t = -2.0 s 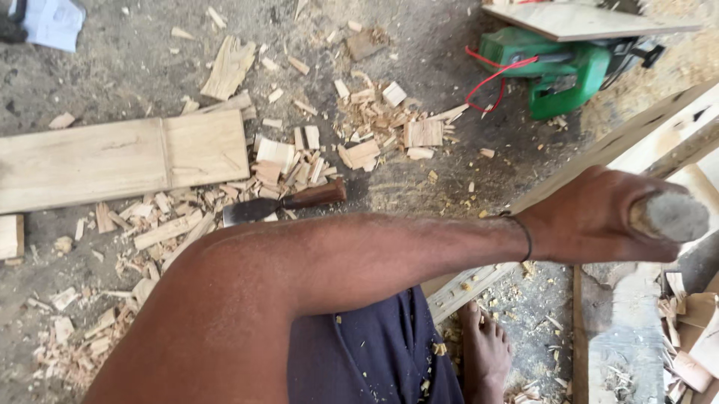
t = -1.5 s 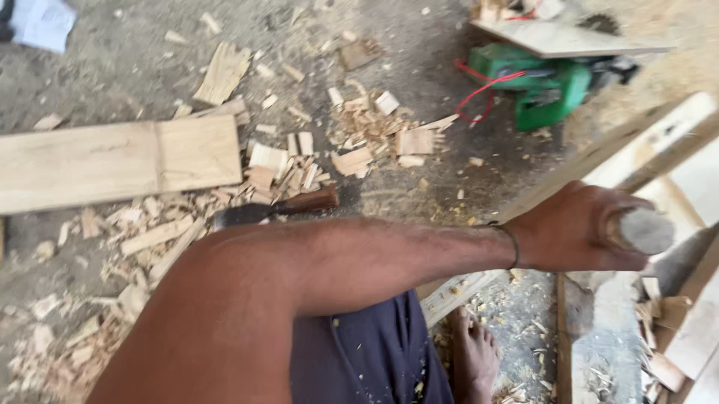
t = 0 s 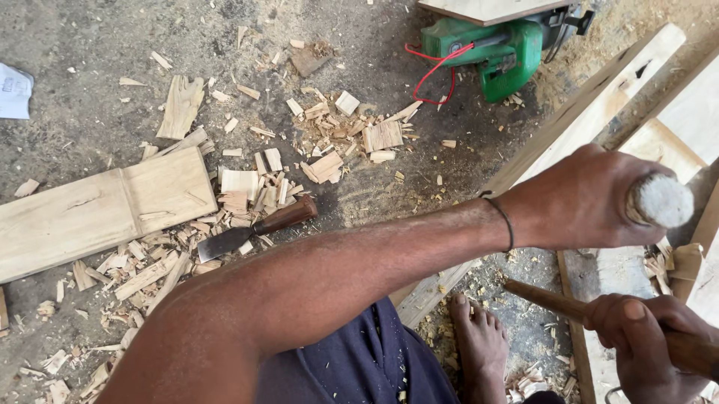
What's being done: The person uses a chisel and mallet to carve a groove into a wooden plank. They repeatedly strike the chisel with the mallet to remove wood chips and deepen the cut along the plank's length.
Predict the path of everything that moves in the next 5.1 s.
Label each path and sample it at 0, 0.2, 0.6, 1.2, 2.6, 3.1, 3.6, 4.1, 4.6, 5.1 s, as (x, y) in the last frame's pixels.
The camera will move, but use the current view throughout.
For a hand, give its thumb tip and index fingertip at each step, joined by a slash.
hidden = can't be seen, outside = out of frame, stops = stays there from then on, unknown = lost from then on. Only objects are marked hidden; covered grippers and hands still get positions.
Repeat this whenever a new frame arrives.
chisel with worn grey-topped wooden handle: (656, 201) (666, 187) (628, 207) (601, 203) hidden hidden hidden (616, 255) (637, 275) (632, 198)
wooden-handled mallet with dark metal head: (629, 331) (638, 320) (706, 255) (706, 240) hidden hidden (597, 340) (679, 335) (681, 341) (614, 303)
left hand: (659, 237)/(661, 192) (667, 233)/(670, 185) (634, 249)/(646, 206) (613, 242)/(626, 202) unknown
right hand: (477, 323)/(473, 290) (464, 330)/(462, 296) (470, 334)/(466, 297) (466, 328)/(463, 291) unknown

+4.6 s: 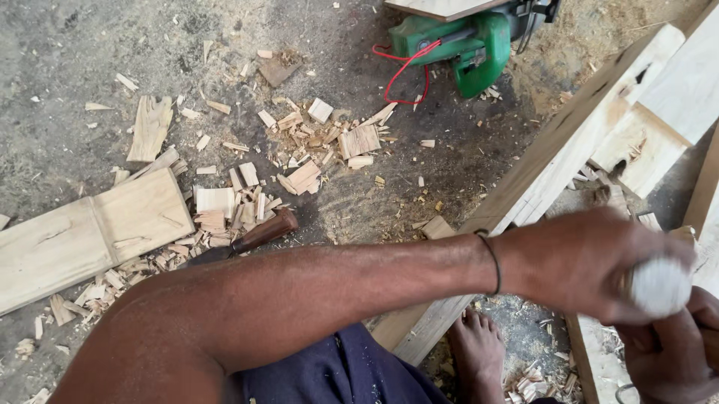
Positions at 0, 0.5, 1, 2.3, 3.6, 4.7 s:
chisel with worn grey-topped wooden handle: (654, 286) (640, 197) (629, 195) (678, 251) (658, 176) (666, 239)
wooden-handled mallet with dark metal head: (705, 346) (627, 306) hidden (669, 333) (656, 319) (624, 320)
left hand: (675, 302)/(687, 251) (662, 245)/(662, 210) (639, 239)/(639, 201) (671, 287)/(684, 242) (698, 235)/(665, 220) (679, 264)/(679, 220)
right hand: (454, 335)/(457, 311) (461, 339)/(459, 318) (468, 340)/(466, 313) (468, 318)/(471, 297) (658, 297)/(653, 309) (679, 301)/(680, 351)

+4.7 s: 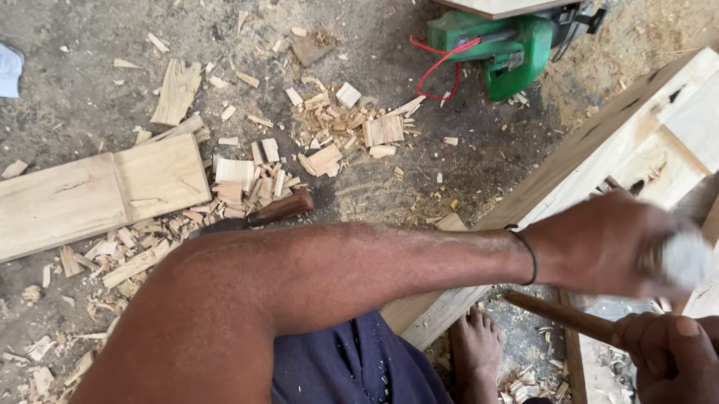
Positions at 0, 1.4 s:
chisel with worn grey-topped wooden handle: (677, 259) (668, 193)
wooden-handled mallet with dark metal head: (624, 334) (639, 348)
left hand: (689, 284)/(693, 242) (686, 237)/(664, 220)
right hand: (681, 322)/(676, 370) (472, 322)/(477, 311)

